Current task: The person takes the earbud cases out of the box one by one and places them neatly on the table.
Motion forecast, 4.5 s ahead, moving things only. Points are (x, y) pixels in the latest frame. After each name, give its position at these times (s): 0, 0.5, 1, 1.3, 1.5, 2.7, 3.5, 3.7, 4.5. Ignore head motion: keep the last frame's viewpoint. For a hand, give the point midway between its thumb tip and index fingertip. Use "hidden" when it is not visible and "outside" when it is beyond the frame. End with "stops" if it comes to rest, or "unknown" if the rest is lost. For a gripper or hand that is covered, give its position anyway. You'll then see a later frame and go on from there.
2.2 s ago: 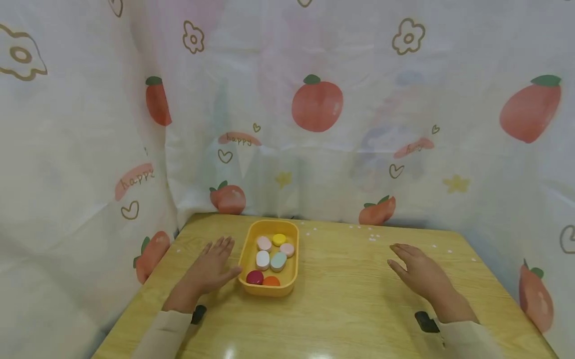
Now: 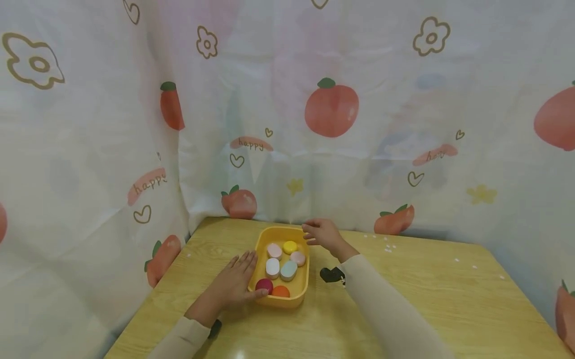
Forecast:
right hand: (313, 224) (302, 228) (292, 234) (288, 238) (286, 240) (279, 251) (278, 249) stops

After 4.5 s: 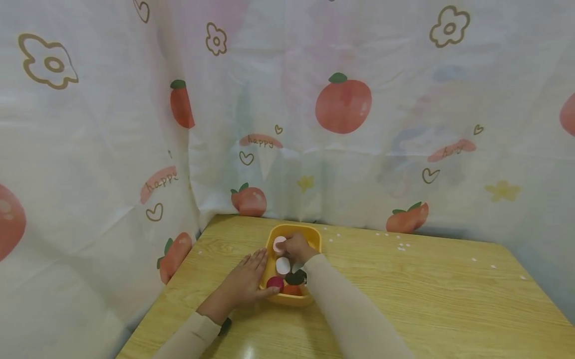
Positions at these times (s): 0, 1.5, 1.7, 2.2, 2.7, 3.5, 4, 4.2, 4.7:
pink oval earbud case: (280, 244) (293, 243) (296, 242) (301, 239) (314, 240) (337, 244) (347, 249) (349, 252) (353, 259)
right hand: (288, 245) (302, 244) (305, 242) (312, 237) (324, 239) (346, 243) (358, 248) (359, 251) (362, 258)

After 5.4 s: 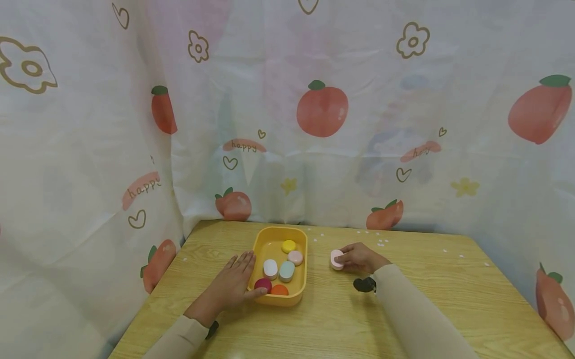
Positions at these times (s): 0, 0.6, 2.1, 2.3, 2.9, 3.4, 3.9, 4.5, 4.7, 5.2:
right hand: (346, 256) (345, 258) (347, 257) (347, 257) (351, 251) (347, 242) (336, 235) (319, 235) (317, 235) (310, 233)

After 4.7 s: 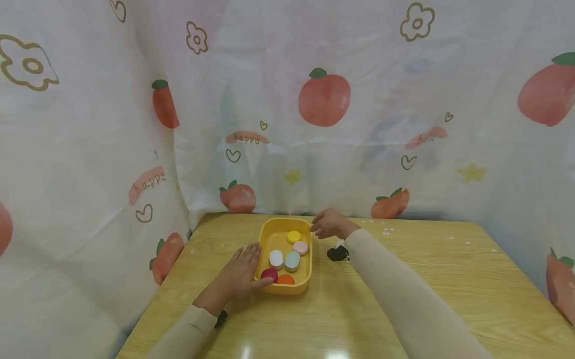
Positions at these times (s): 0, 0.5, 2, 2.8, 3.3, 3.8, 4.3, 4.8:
yellow round earbud case: (294, 236) (294, 236) (294, 236) (288, 239) (285, 240) stops
right hand: (321, 226) (314, 224) (300, 231) (295, 236) (295, 241) (295, 240) (293, 235) (290, 237)

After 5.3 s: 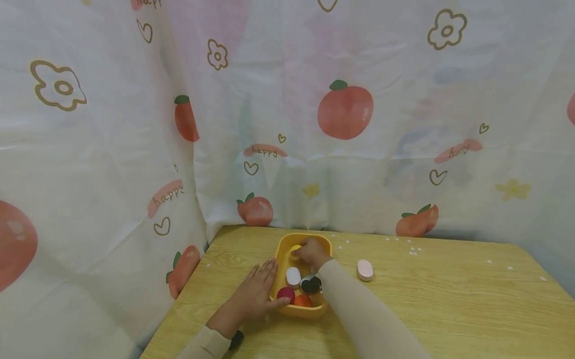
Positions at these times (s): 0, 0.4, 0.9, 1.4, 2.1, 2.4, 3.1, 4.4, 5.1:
yellow round earbud case: (296, 252) (296, 250) (297, 249) (300, 247) (306, 245) (309, 244) (322, 242) (356, 248) (372, 256)
right hand: (305, 249) (304, 249) (305, 248) (308, 246) (315, 243) (318, 242) (333, 240) (365, 244) (381, 252)

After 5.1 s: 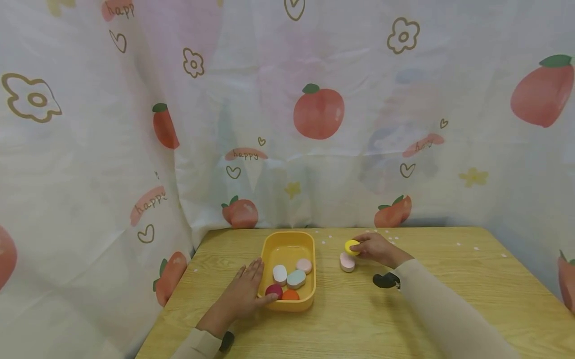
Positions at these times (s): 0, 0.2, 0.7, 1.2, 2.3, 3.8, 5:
yellow round earbud case: (352, 247) (355, 249) (361, 253) (367, 257) (368, 263) stops
right hand: (361, 243) (364, 245) (369, 249) (375, 254) (376, 260) (379, 262) (379, 255)

